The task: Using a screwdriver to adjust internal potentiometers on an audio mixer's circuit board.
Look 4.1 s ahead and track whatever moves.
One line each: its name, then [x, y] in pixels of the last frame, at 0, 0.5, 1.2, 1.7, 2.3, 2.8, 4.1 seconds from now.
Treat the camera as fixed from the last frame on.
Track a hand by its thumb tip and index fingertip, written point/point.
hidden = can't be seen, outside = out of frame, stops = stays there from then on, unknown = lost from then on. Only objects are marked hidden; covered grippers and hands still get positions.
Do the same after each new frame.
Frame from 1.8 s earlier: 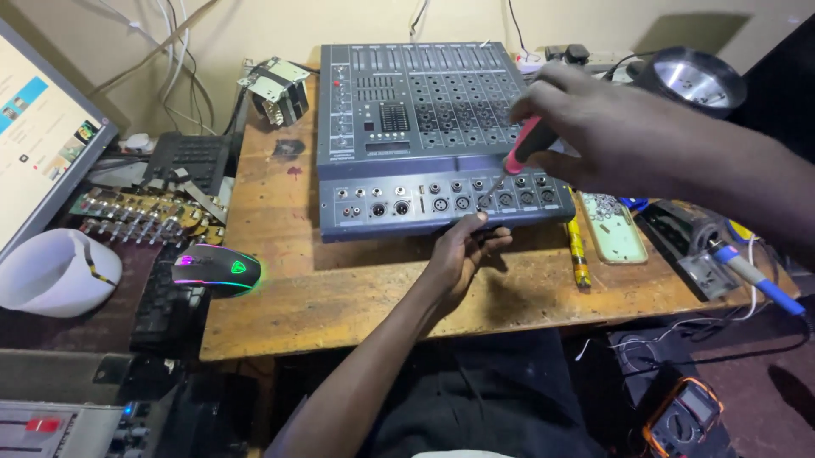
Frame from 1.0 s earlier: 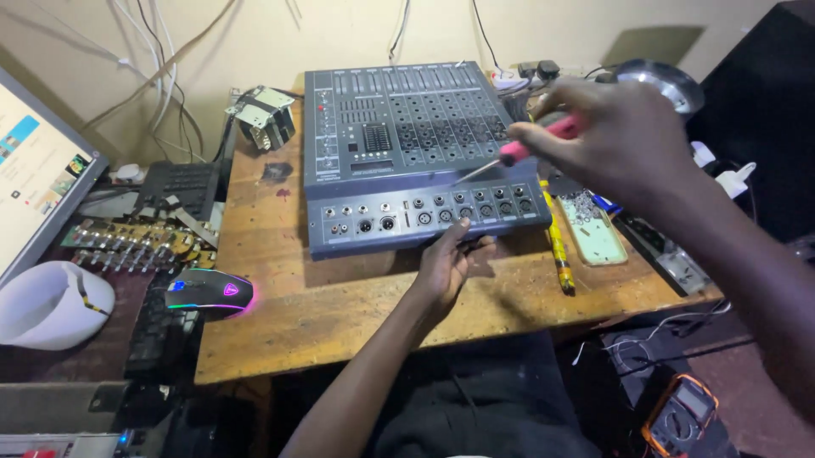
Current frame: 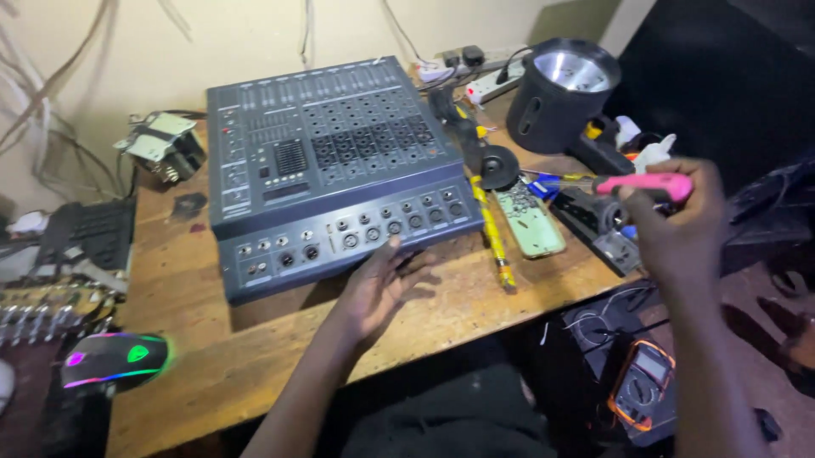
pink-handled screwdriver: [624, 186] [621, 224] [557, 192] [476, 189] [402, 185] [387, 196] [350, 200]
left hand: [393, 242]/[421, 241] [407, 238]/[434, 248] [448, 239]/[451, 211] [386, 230]/[392, 219] [349, 245]/[348, 218] [302, 264]/[311, 241] [355, 235]/[353, 227]
right hand: [625, 191]/[655, 175] [622, 224]/[637, 211] [572, 191]/[587, 171] [491, 185]/[505, 161] [402, 179]/[423, 154] [387, 188]/[403, 165] [330, 206]/[359, 182]

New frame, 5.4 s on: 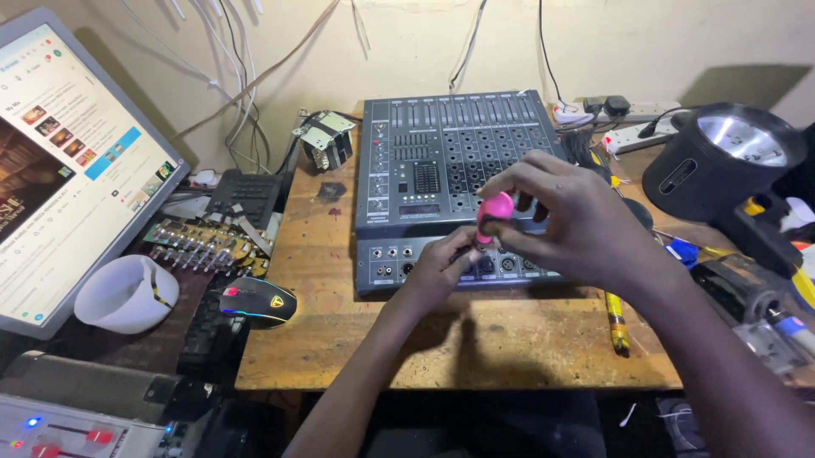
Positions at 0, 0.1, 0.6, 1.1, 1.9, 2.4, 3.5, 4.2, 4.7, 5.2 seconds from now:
pink-handled screwdriver: [490, 220] [493, 220] [477, 213] [477, 210] [471, 206] [491, 205] [497, 208] [528, 204] [539, 205] [526, 212]
left hand: [482, 253]/[493, 236] [488, 254]/[487, 235] [483, 250]/[491, 246] [475, 249]/[488, 239] [489, 250]/[478, 248] [486, 251]/[488, 251] [480, 258]/[482, 243] [474, 260]/[470, 261] [469, 268]/[473, 266] [470, 261]/[468, 266]
right hand: [488, 236]/[487, 202] [475, 235]/[504, 206] [466, 214]/[474, 183] [468, 212]/[467, 183] [481, 204]/[444, 181] [468, 216]/[441, 170] [476, 185]/[472, 181] [508, 167]/[508, 158] [520, 169]/[520, 159] [510, 178]/[514, 169]

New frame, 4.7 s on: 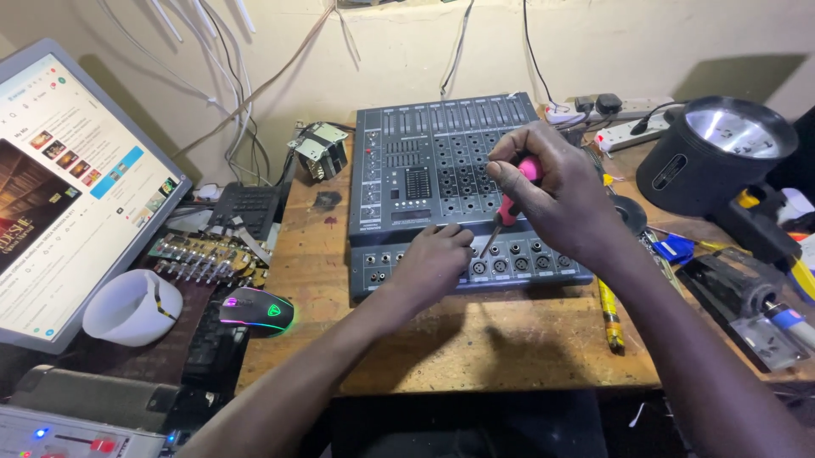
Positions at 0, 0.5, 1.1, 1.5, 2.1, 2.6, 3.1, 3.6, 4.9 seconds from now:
pink-handled screwdriver: [509, 206] [501, 214] [492, 225] [487, 220] [489, 221] [494, 222] [501, 228] [548, 219] [500, 239]
right hand: [489, 172]/[489, 163] [483, 181]/[488, 172] [481, 194]/[481, 188] [460, 220]/[459, 215] [464, 220]/[462, 215] [470, 215]/[468, 209] [498, 202]/[497, 195] [556, 180]/[562, 175] [487, 218]/[490, 212]

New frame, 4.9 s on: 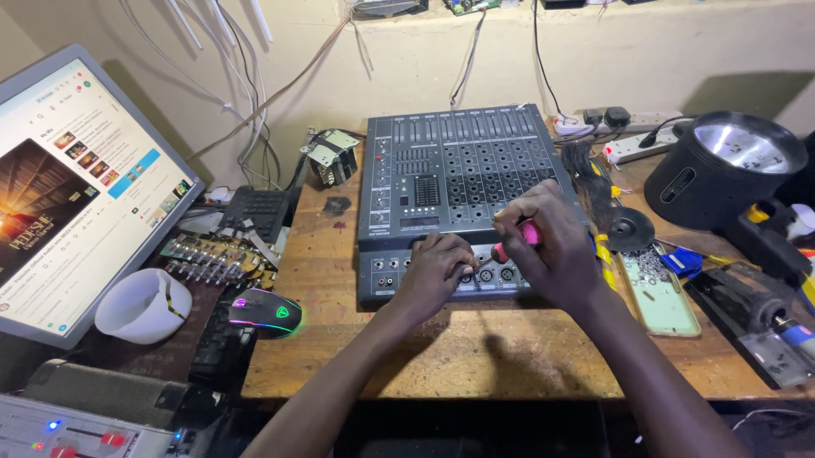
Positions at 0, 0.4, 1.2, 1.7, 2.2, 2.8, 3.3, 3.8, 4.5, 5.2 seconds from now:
pink-handled screwdriver: [511, 246] [505, 237] [486, 223] [492, 225] [493, 232] [491, 232] stops
left hand: [473, 269]/[472, 271] [471, 271]/[478, 268] [476, 266]/[476, 265] [486, 269]/[480, 258] [481, 267]/[481, 260] [482, 267]/[482, 264] [479, 266]/[483, 257] [484, 271]/[482, 258] [490, 269]/[480, 261] [482, 267]/[485, 270]
right hand: [498, 225]/[500, 219] [486, 227]/[486, 222] [476, 246]/[461, 212] [473, 234]/[483, 211] [499, 249]/[479, 217] [481, 231]/[479, 220] [479, 227]/[477, 216] [474, 228]/[472, 214] [475, 238]/[490, 215] [481, 245]/[491, 217]

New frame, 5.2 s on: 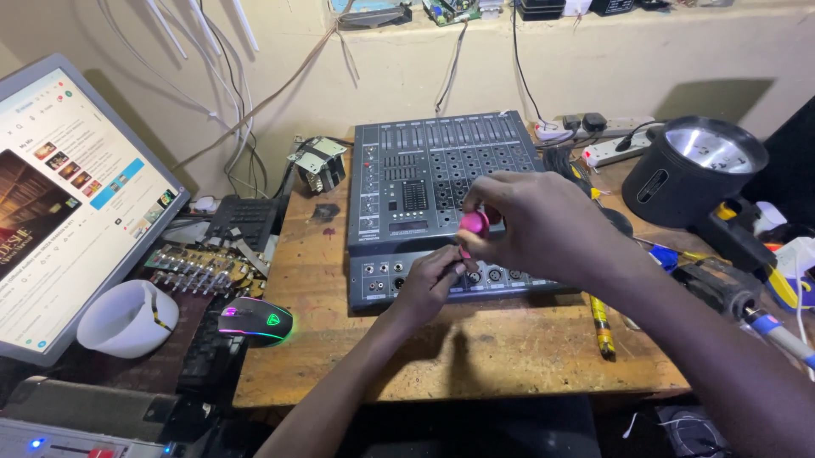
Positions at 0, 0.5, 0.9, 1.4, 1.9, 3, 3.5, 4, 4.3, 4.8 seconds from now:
pink-handled screwdriver: [470, 232] [476, 230] [467, 234] [440, 218] [452, 219] [795, 268] [813, 283] outside outside outside
left hand: [468, 267]/[471, 271] [473, 267]/[471, 270] [469, 264]/[474, 265] [457, 255]/[467, 249] [481, 257]/[461, 256] [623, 305]/[634, 304] [642, 318]/[637, 317] [631, 250]/[633, 222] [619, 243]/[629, 227] [620, 244]/[640, 228]
right hand: [467, 245]/[475, 218] [469, 239]/[457, 211] [455, 220]/[490, 216] [449, 214]/[451, 188] [439, 235]/[431, 189] outside outside outside outside outside

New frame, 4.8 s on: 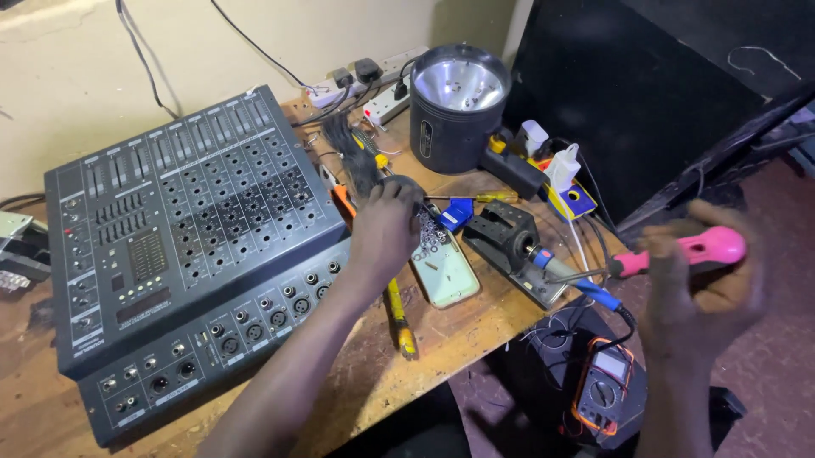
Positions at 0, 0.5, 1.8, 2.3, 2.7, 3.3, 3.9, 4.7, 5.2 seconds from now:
pink-handled screwdriver: [647, 260] [616, 266] [596, 256] [606, 263] [546, 268] [375, 324] [88, 371] [127, 382] [122, 383]
left hand: [406, 222]/[418, 198] [424, 271]/[427, 253] [410, 279]/[414, 263] [455, 294]/[458, 279] [475, 300]/[474, 282] [348, 336]/[351, 324] [174, 366]/[165, 363] [167, 404]/[173, 379] [180, 397]/[187, 378]
right hand: [662, 230]/[698, 210] [605, 254]/[641, 225] [575, 249]/[602, 216] [592, 252]/[625, 210] [544, 258]/[584, 201] [371, 301]/[408, 234] [41, 364]/[86, 287] [104, 391]/[98, 338] [99, 402]/[91, 351]

